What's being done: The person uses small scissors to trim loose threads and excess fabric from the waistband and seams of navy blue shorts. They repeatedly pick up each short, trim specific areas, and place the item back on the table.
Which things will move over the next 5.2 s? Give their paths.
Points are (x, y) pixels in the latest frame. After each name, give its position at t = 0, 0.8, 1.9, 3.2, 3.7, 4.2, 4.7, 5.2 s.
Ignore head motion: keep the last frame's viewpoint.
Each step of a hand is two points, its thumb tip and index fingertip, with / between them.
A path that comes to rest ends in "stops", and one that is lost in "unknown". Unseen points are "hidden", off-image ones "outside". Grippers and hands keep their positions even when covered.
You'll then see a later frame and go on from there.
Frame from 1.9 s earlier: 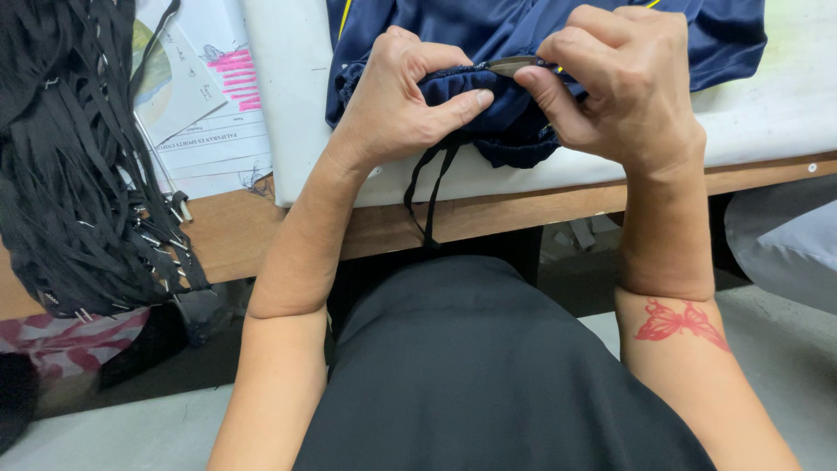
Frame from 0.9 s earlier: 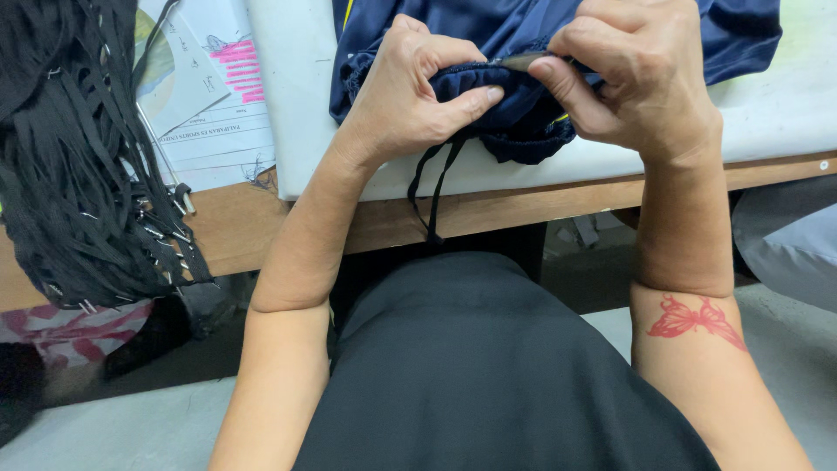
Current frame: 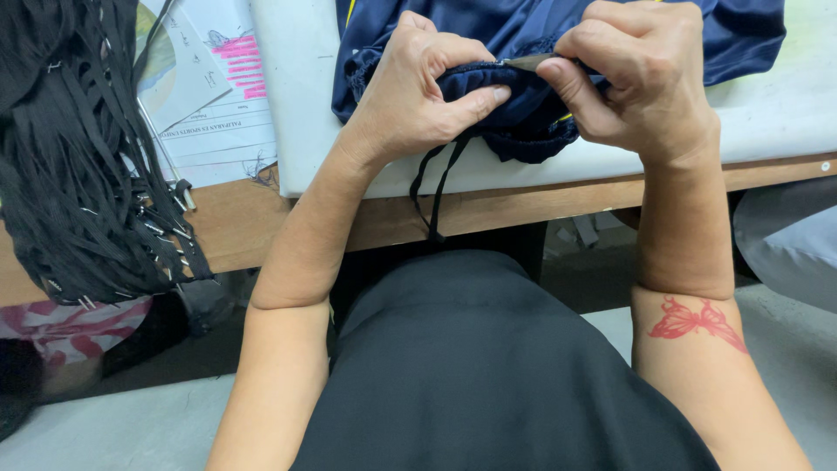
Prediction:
navy blue shorts with yellow piping: (528, 31) (524, 27) (561, 38) (523, 31) (519, 27) (537, 24) (540, 27) (541, 32)
small blue-handled thread scissors: (552, 59) (548, 57) (573, 80) (581, 32) (585, 25) (566, 92) (536, 101) (565, 76)
left hand: (502, 99)/(492, 93) (502, 100)/(492, 94) (518, 83)/(518, 25) (453, 96)/(465, 34) (455, 111)/(457, 54) (480, 87)/(480, 48) (453, 73)/(483, 37) (464, 73)/(486, 30)
right hand: (541, 65)/(575, 66) (536, 63)/(572, 60) (564, 81)/(575, 80) (564, 61)/(553, 66) (577, 57)/(567, 70) (574, 99)/(575, 103) (540, 96)/(548, 120) (563, 73)/(573, 95)

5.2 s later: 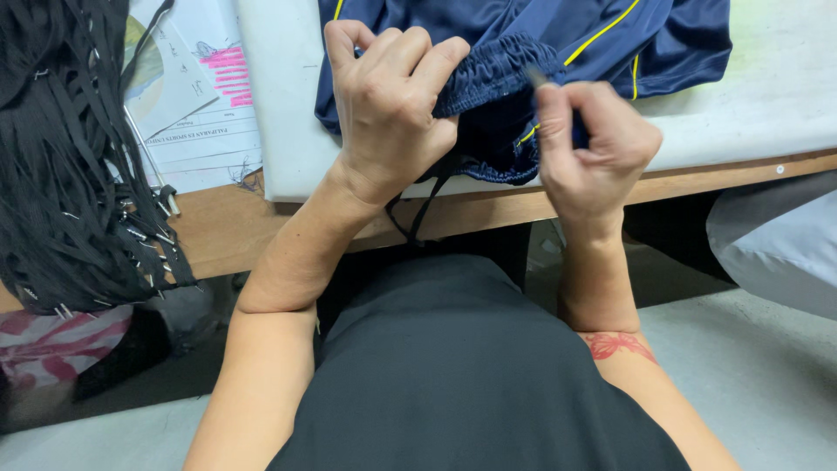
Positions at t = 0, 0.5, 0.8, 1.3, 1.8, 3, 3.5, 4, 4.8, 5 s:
navy blue shorts with yellow piping: (517, 42) (490, 41) (498, 44) (491, 47) (495, 38) (500, 39) (470, 45) (469, 44) (494, 64) (483, 70)
small blue-handled thread scissors: (540, 82) outside (572, 13) (565, 33) (597, 18) (494, 85) (497, 28) (495, 34) (585, 69) (517, 126)
left hand: (447, 81)/(465, 40) (369, 83)/(349, 27) (373, 94)/(390, 73) (373, 102)/(370, 72) (392, 95)/(387, 69) (431, 114)/(415, 45) (429, 115)/(388, 59) (445, 134)/(442, 82) (379, 78)/(355, 21) (365, 85)/(341, 31)
right hand: (539, 80)/(549, 101) (550, 10)/(535, 17) (580, 11)/(551, 36) (573, 31)/(555, 67) (570, 13)/(576, 32) (474, 67)/(483, 80) (461, 46)/(466, 51) (466, 40)/(467, 28) (545, 49)/(559, 60) (497, 123)/(528, 110)

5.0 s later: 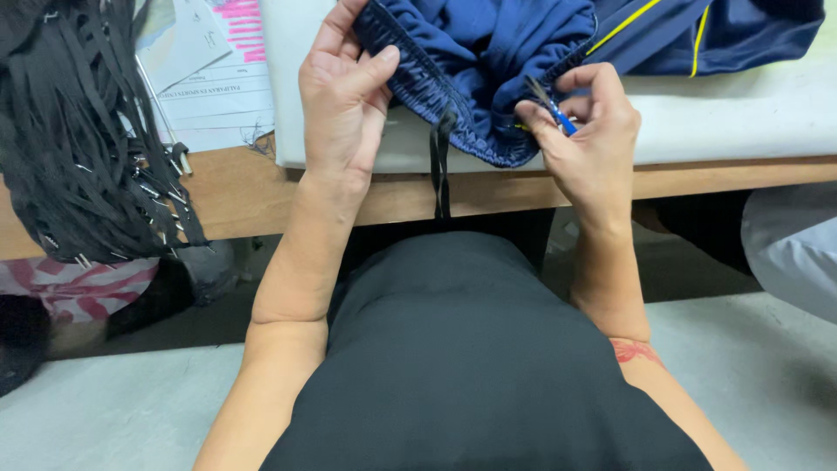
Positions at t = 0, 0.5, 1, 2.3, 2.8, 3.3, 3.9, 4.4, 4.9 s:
navy blue shorts with yellow piping: (523, 46) (513, 54) (514, 67) (522, 52) (522, 52) outside (551, 43) (578, 57) (561, 46)
small blue-handled thread scissors: (555, 111) (620, 102) (594, 166) (620, 119) (583, 238) (680, 109) (679, 78) (674, 123) (656, 109)
left hand: (391, 56)/outside (379, 68)/(360, 9) (467, 117)/(369, 8) (455, 151)/(443, 70) (396, 178)/(414, 143) unknown
right hand: (533, 106)/(569, 94) (575, 101)/(615, 90) (556, 147)/(610, 130) (573, 118)/(594, 109) (583, 185)/(586, 145) (673, 112)/(680, 92) (640, 76)/(639, 79) (625, 124)/(631, 106) (615, 108)/(620, 98)

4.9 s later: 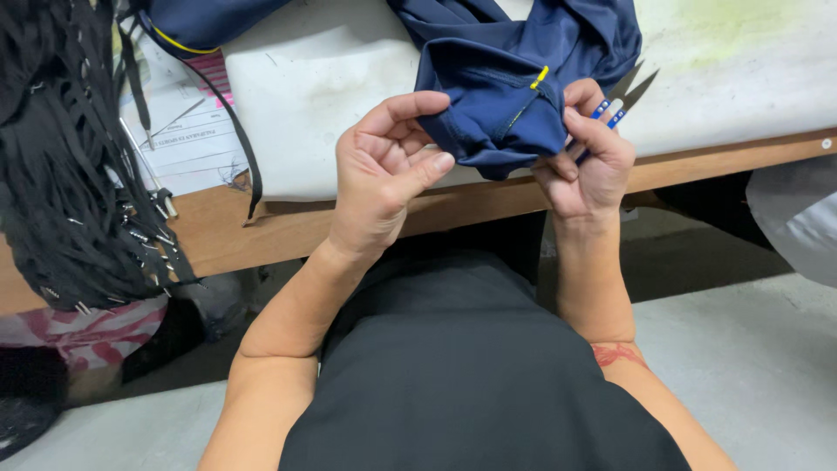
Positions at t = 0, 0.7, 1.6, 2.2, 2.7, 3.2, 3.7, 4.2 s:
navy blue shorts with yellow piping: (504, 65) (484, 78) (431, 29) (350, 27) (321, 14) (323, 10) (312, 14) (324, 15)
small blue-handled thread scissors: (612, 111) (575, 115) (671, 66) (597, 115) (564, 133) (608, 130) (627, 33) (578, 98)
left hand: (449, 158)/(443, 104) (427, 182)/(422, 89) (264, 18)/outside (516, 85)/(522, 46) (489, 81)/outside (495, 94)/(492, 14) (492, 107)/(489, 36) (505, 118)/(501, 39)
right hand: (572, 114)/(575, 104) (534, 109)/(559, 76) (645, 52)/(643, 39) (568, 100)/(581, 72) (532, 130)/(539, 129) (547, 120)/(571, 78) (601, 59)/(579, 56) (522, 88)/(540, 59)

